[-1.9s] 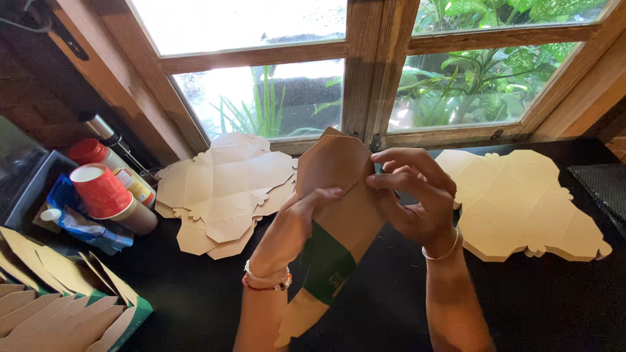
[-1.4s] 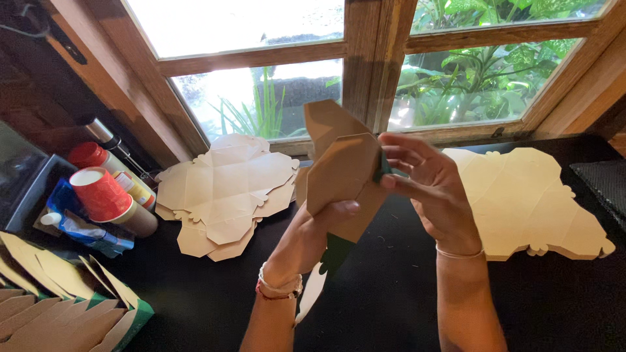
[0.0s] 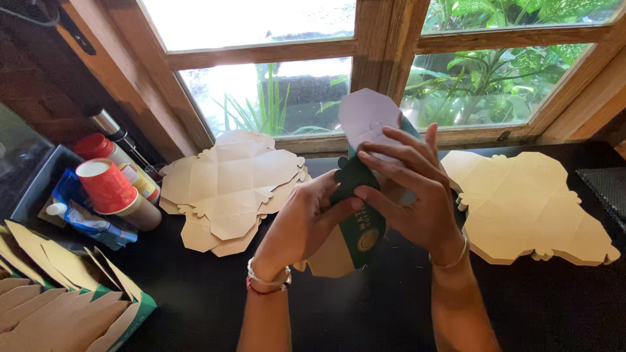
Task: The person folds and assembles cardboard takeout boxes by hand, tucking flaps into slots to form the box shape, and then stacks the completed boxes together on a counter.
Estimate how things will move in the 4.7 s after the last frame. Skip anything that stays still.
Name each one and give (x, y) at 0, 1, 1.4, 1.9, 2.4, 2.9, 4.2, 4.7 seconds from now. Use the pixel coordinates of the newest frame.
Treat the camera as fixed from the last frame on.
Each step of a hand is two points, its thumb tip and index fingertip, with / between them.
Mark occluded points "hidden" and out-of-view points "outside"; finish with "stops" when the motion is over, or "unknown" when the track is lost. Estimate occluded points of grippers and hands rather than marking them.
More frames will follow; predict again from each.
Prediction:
green and brown cardboard takeout box: (360, 196) (366, 221) (371, 207) (357, 219) (353, 213) (357, 189) (346, 159) (347, 149)
left hand: (360, 202)/(367, 188) (347, 169)/(353, 160) (352, 175)/(350, 164) (348, 166)/(351, 161) (337, 155)/(339, 148) (297, 143)/(314, 172) (358, 177)/(361, 169) (366, 176)/(367, 164)
right hand: (355, 189)/(360, 153) (360, 176)/(357, 171) (378, 156)/(397, 119) (365, 170)/(362, 170) (361, 170)/(371, 127) (396, 163)/(393, 159) (382, 171)/(387, 160) (370, 172)/(389, 135)

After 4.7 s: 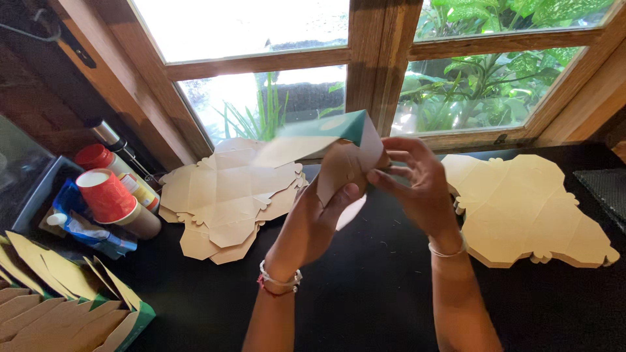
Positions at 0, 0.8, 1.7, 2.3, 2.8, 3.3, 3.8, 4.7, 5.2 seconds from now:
green and brown cardboard takeout box: (342, 156) (332, 165) (350, 218) (346, 225) (353, 210) (355, 203) (350, 201) (355, 178) (335, 171)
left hand: (360, 183)/(362, 171) (325, 209)/(332, 191) (348, 227)/(352, 204) (343, 193)/(350, 196) (351, 182)/(328, 167) (343, 170)/(337, 157) (345, 169)/(339, 172) (319, 152)/(285, 152) (325, 168)/(326, 165)
right hand: (366, 178)/(383, 141) (378, 214)/(383, 134) (337, 217)/(342, 169) (343, 191)/(338, 168) (359, 172)/(349, 172) (371, 164)/(366, 160) (364, 171)/(365, 160) (382, 162)/(395, 130) (359, 179)/(365, 164)

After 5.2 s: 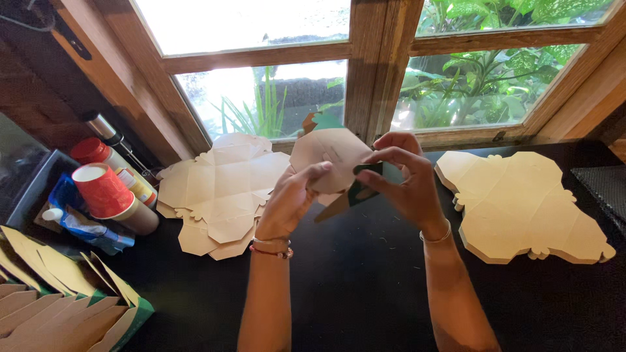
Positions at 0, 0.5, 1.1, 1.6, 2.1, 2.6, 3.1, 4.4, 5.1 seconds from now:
green and brown cardboard takeout box: (335, 166) (340, 162) (334, 155) (349, 159) (348, 179) (353, 200) (353, 206) (345, 207) (359, 200)
left hand: (324, 163)/(326, 159) (351, 168)/(358, 172) (352, 160)/(353, 163) (348, 172)/(347, 160) (348, 169)/(346, 149) (359, 180)/(369, 167) (350, 173)/(361, 171) (339, 158)/(338, 156) (352, 172)/(345, 165)
right hand: (359, 174)/(365, 159) (367, 166)/(376, 170) (363, 166)/(367, 162) (371, 171)/(387, 131) (359, 197)/(372, 132) (360, 174)/(360, 146) (356, 179)/(357, 156) (361, 174)/(359, 168) (380, 156)/(376, 149)

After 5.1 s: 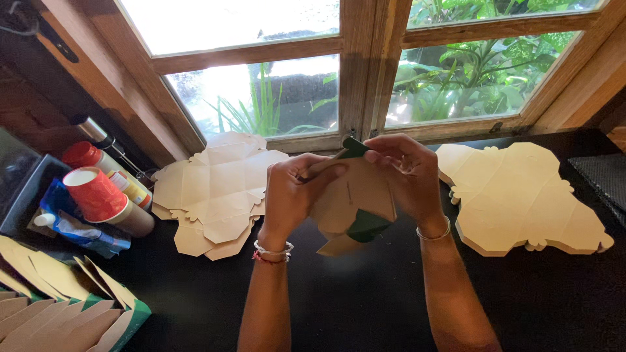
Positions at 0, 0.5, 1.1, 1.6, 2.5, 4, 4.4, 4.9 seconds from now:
left hand: (344, 169)/(337, 162) (339, 164)/(303, 168) (333, 169)/(327, 171) (347, 174)/(348, 167) (337, 163)/(331, 153) (327, 154)/(328, 157) (335, 157)/(333, 161) (337, 162)/(344, 198)
right hand: (372, 152)/(368, 145) (384, 144)/(385, 138) (369, 154)/(368, 149) (362, 160)/(366, 154) (375, 149)/(373, 152) (365, 157)/(364, 152) (357, 167)/(370, 134) (361, 157)/(367, 152)

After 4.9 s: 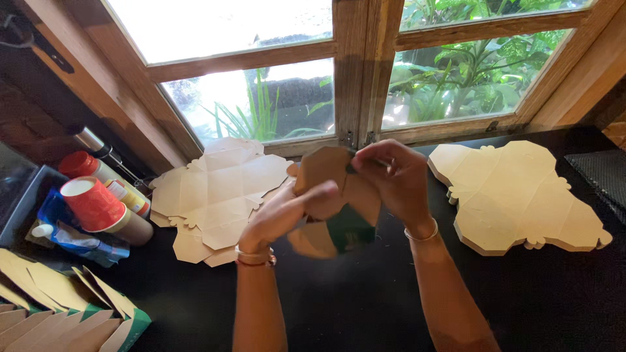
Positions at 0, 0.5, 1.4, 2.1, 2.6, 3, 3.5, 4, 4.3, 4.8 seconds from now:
green and brown cardboard takeout box: (337, 202) (326, 224) (326, 219) (341, 196) (335, 165) (338, 169) (375, 125) (361, 145) (369, 132) (346, 141)
left hand: (332, 165)/(340, 200) (309, 191)/(309, 190) (320, 190)/(315, 188) (338, 201)/(341, 165) (339, 203)/(346, 188) (333, 213)/(351, 212) (344, 189)/(289, 118) (330, 167)/(276, 126) (340, 190)/(298, 119) (318, 206)/(264, 133)
right hand: (357, 160)/(362, 154) (351, 195)/(341, 181) (360, 185)/(350, 185) (362, 181)/(363, 158) (367, 193)/(382, 113) (400, 175)/(381, 130) (400, 159)/(406, 126) (376, 200)/(383, 152) (377, 185)/(389, 126) (367, 202)/(376, 144)

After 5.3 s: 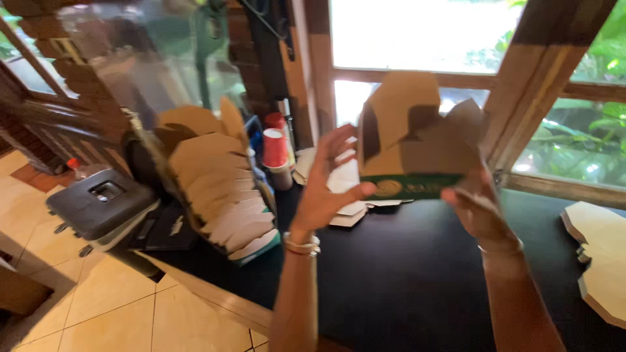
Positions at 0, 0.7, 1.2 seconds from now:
green and brown cardboard takeout box: (416, 140) (152, 85) (142, 78)
left hand: (370, 185)/(346, 126) (93, 89)/(95, 59) (80, 76)/(87, 53)
right hand: (444, 187)/(458, 133) (186, 135)/(201, 84) (175, 137)/(182, 76)

